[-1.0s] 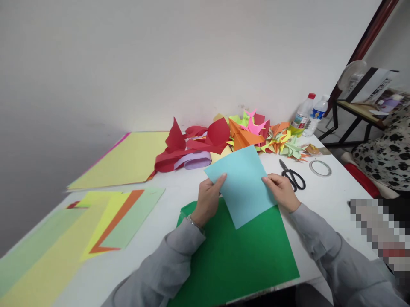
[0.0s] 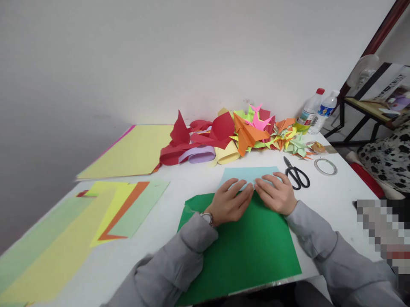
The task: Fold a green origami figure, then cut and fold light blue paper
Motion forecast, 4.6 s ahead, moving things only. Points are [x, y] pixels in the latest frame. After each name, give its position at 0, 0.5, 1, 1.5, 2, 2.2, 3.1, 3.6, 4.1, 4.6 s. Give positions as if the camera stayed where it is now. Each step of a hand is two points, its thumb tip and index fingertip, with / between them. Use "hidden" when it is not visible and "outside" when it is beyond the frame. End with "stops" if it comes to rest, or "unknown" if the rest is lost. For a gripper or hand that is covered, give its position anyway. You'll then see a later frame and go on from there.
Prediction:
light blue paper sheet: [250, 177] [241, 172] [237, 170] [247, 172] [257, 171] [258, 171] [262, 167] [250, 174] [238, 174] [241, 173]
left hand: [249, 195]/[253, 194] [237, 186]/[244, 188] [232, 184]/[240, 183] [252, 190]/[255, 190] [238, 186]/[243, 187] [235, 184]/[240, 186] [227, 177]/[226, 182] [254, 191]/[259, 188] [243, 186]/[248, 186] [243, 187]/[248, 187]
right hand: [260, 189]/[257, 191] [274, 178]/[269, 179] [280, 174]/[276, 177] [258, 185]/[253, 188] [269, 179]/[264, 182] [273, 177]/[267, 180] [279, 173]/[273, 175] [262, 186]/[256, 187] [273, 179]/[268, 180] [261, 184]/[255, 181]

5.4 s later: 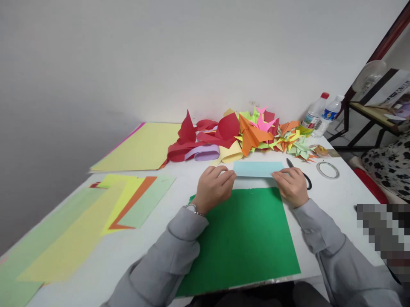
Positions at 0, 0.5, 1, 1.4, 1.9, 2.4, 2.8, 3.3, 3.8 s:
light blue paper sheet: [258, 170] [257, 170] [260, 157] [251, 171] [241, 166] [239, 165] [227, 162] [224, 164] [223, 164]
black-handled scissors: [295, 171] [295, 171] [295, 171] [295, 171] [295, 171] [295, 171] [294, 170] [291, 171] [280, 184]
left hand: [234, 178]/[240, 178] [230, 174]/[237, 174] [241, 174]/[232, 158] [246, 175]/[244, 170] [240, 171]/[236, 165] [240, 169]/[234, 164] [224, 164]/[220, 158] [219, 163]/[219, 158] [215, 161]/[215, 157]
right hand: [279, 179]/[269, 176] [278, 179]/[269, 177] [284, 171]/[280, 170] [276, 173]/[273, 176] [275, 174]/[272, 181] [272, 176]/[270, 177] [292, 168]/[295, 165] [292, 176]/[297, 169] [285, 172]/[260, 187]

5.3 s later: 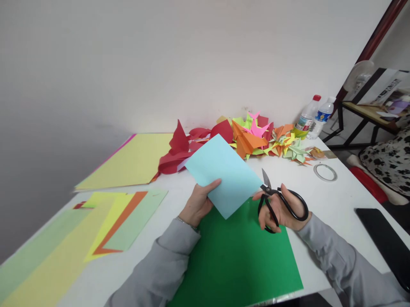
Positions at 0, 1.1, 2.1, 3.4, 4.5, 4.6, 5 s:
left hand: [222, 179]/[217, 169] [223, 183]/[221, 171] [226, 182]/[224, 174] [227, 181]/[224, 176] [223, 179]/[221, 174] [222, 180]/[220, 174] [224, 184]/[224, 174]
right hand: [280, 181]/[252, 202] [284, 186]/[257, 199] [282, 189]/[256, 212] [289, 189]/[262, 215] [291, 188]/[265, 220] [290, 189]/[261, 220] [287, 189]/[275, 225]

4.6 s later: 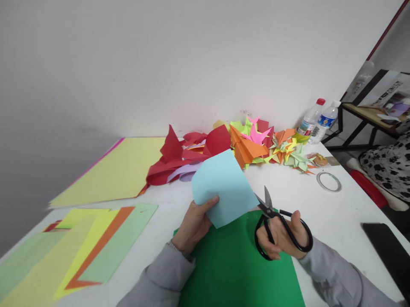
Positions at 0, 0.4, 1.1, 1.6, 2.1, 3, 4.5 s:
light blue paper sheet: [224, 188] [227, 190] [221, 194] [222, 196] [220, 192] [224, 200] [227, 202]
right hand: [297, 211]/[264, 247] [294, 213]/[279, 255] [290, 215]/[279, 260] [288, 224]/[273, 252] [292, 217]/[276, 257] unknown

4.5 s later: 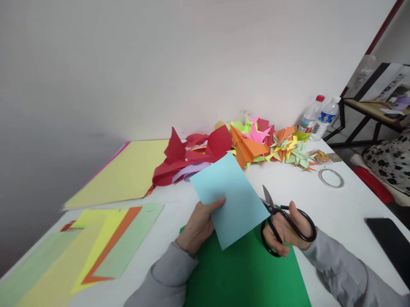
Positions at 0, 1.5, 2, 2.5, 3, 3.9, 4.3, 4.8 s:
light blue paper sheet: [229, 200] [232, 201] [230, 199] [235, 205] [233, 209] stops
right hand: [290, 198]/[251, 223] [289, 198]/[251, 219] [292, 194]/[252, 212] [291, 198]/[255, 226] [287, 198]/[252, 223] [288, 196]/[257, 234] [285, 207]/[255, 223] [290, 197]/[253, 226]

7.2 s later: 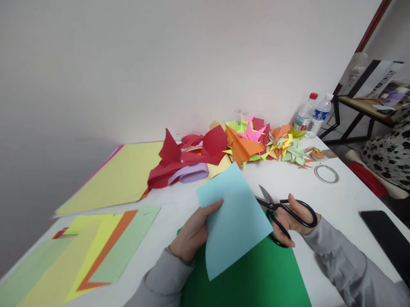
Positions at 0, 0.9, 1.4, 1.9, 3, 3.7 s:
light blue paper sheet: [233, 219] [240, 218] [235, 214] [240, 217] [244, 219] [245, 221]
right hand: [286, 190]/[258, 227] [285, 187]/[252, 225] [292, 186]/[287, 237] [291, 188]/[291, 238] [288, 187]/[255, 215] [287, 189]/[257, 215]

